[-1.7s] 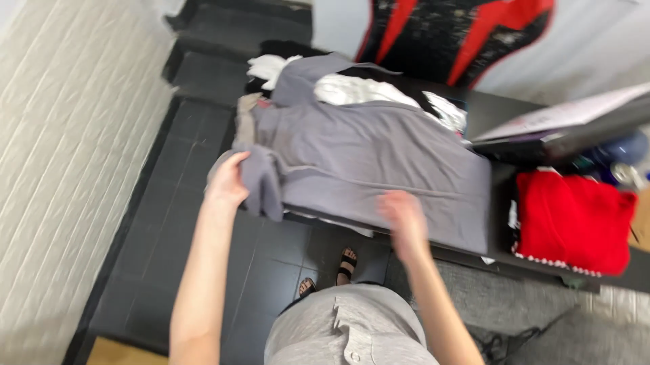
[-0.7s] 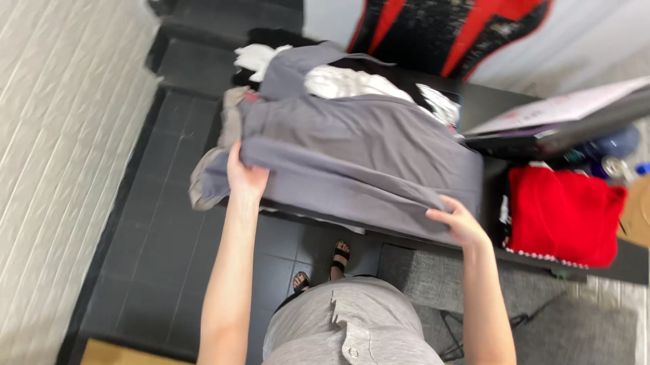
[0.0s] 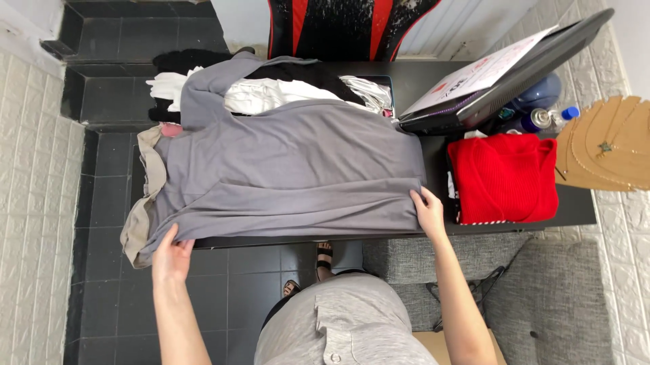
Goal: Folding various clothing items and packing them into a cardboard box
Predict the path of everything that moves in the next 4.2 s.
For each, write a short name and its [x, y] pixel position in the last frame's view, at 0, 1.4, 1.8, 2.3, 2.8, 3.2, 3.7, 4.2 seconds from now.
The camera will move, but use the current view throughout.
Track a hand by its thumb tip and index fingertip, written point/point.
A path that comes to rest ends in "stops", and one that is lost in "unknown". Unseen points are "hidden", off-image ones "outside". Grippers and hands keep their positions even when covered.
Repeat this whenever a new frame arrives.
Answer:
gray long-sleeved top with ruffled collar: [289, 172] [278, 176] [282, 175] [275, 165] [280, 182] [286, 183] [290, 183] [282, 177]
left hand: [175, 221]/[176, 220] [219, 98]/[197, 94] [199, 97]/[187, 102] [156, 74]/[150, 83] [171, 102]/[166, 116] [185, 116]/[174, 119] [217, 117]/[206, 114] [186, 97]/[180, 100]
right hand: [409, 191]/[410, 185] [349, 120]/[344, 109] [360, 133]/[361, 121] [394, 122]/[396, 121] [399, 149]/[400, 137] [407, 146]/[402, 130] [410, 150]/[409, 141] [421, 138]/[416, 135]

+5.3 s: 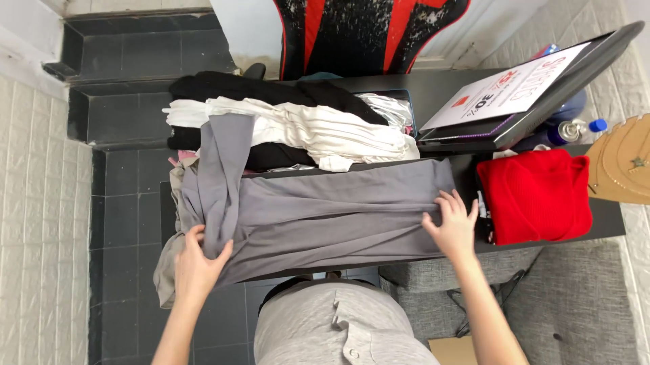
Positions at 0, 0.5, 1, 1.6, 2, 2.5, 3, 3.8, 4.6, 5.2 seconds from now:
gray long-sleeved top with ruffled collar: [315, 218] [322, 219] [298, 227] [313, 221] [316, 214] [323, 225] [331, 216] [315, 226] [297, 232] [302, 228]
left hand: [231, 244]/[204, 229] [244, 238]/[241, 237] [240, 266]/[231, 255] [243, 204]/[238, 197] [237, 198]/[227, 184] [375, 193]/[388, 187] [393, 194]/[435, 193] [379, 180]/[373, 181] [228, 275]/[190, 284] [262, 276]/[238, 270]
right hand: [428, 214]/[436, 201] [243, 194]/[240, 199] [326, 147]/[315, 143] [443, 193]/[446, 185] [443, 195]/[449, 187] [422, 233]/[454, 230] [418, 234]/[433, 242] [364, 249]/[368, 234] [250, 199]/[256, 180] [224, 198]/[225, 184]

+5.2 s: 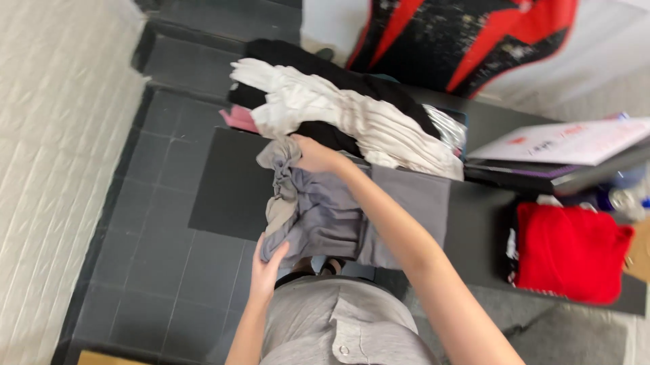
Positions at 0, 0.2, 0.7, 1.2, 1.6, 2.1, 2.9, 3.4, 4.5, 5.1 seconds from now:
gray long-sleeved top with ruffled collar: [340, 213] [371, 206] [414, 215] [410, 224] [407, 239] [490, 283] [561, 246] [587, 251] stops
left hand: [292, 244]/[268, 233] [336, 259]/[324, 232] [410, 274]/[422, 242] [394, 214]/[396, 195] [409, 215]/[394, 198] [477, 261]/[472, 264] [566, 227]/[533, 217] [580, 253]/[592, 222] [383, 254]/[389, 254] [320, 217]/[327, 215]
right hand: [279, 161]/[281, 150] [343, 155]/[333, 151] [460, 219]/[476, 198] [425, 263]/[420, 251] [436, 261]/[455, 272] [540, 312]/[554, 304] [613, 239]/[618, 233] [596, 266]/[619, 254] [448, 191]/[452, 180] [418, 141]/[427, 141]

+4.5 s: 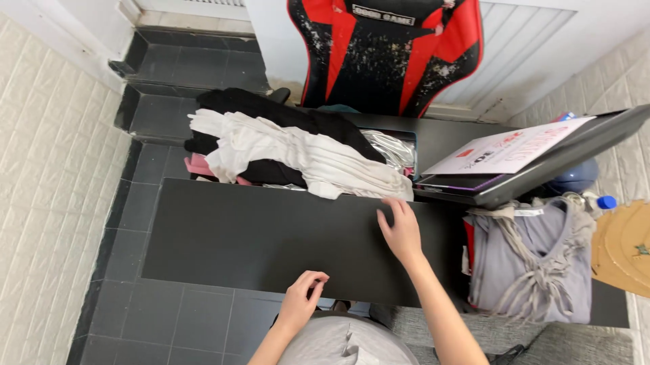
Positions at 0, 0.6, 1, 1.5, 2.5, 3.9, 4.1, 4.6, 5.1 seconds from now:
white long-sleeved top with ruffled collar: [300, 152] [283, 151] [283, 159] [303, 191] [326, 292] [361, 272] [321, 233] [390, 223] [483, 291]
left hand: [321, 283]/[328, 282] [254, 252]/[261, 249] [275, 191]/[251, 143] [250, 183]/[280, 163] [338, 354]/[347, 315] outside outside outside unknown
right hand: [380, 212]/[382, 201] [351, 166]/[358, 165] [321, 137]/[316, 129] [374, 225]/[369, 193] [354, 361]/[368, 352] outside outside outside outside

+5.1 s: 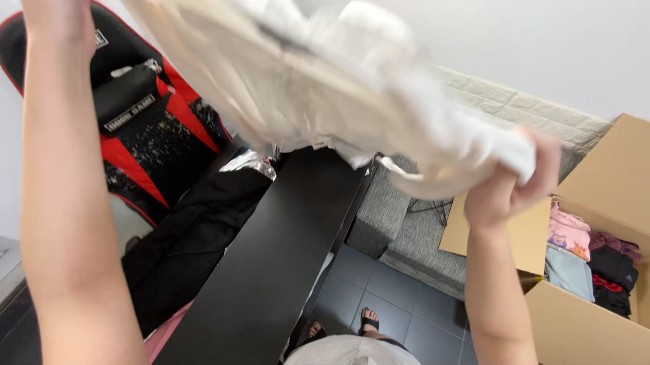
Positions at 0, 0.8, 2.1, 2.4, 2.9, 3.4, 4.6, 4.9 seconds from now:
white long-sleeved top with ruffled collar: [325, 91] [255, 256] [280, 233] [273, 245] [277, 240] [280, 247] [295, 266] [306, 268]
right hand: [514, 150]/[506, 146] [279, 354]/[268, 339] [323, 165]/[320, 159] [315, 174]/[308, 158] [372, 181]/[373, 179] [372, 193]/[369, 190] [422, 196]/[419, 196] [424, 194]/[420, 182]

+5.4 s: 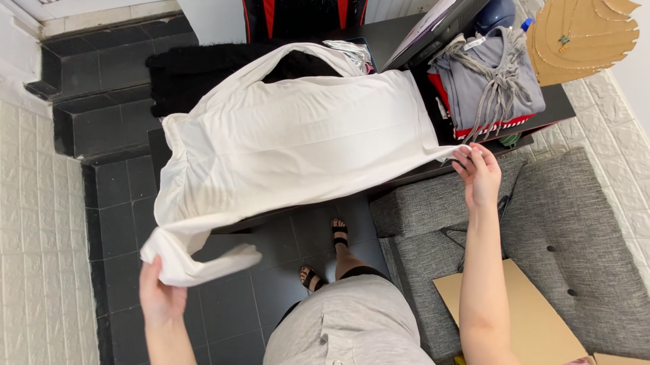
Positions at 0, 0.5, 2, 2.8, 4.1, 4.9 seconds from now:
white long-sleeved top with ruffled collar: [300, 142] [302, 129] [300, 123] [295, 121] [285, 121] [297, 142]
left hand: [159, 258]/[162, 237] [166, 172]/[168, 169] [215, 162]/[224, 154] [229, 164]/[211, 162] [215, 75]/[216, 75] [233, 151]/[233, 145]
right hand: [474, 150]/[471, 147] [440, 107]/[438, 106] [411, 127]/[408, 112] [399, 104]/[400, 96] [381, 94]/[378, 83] [335, 109]/[324, 88]

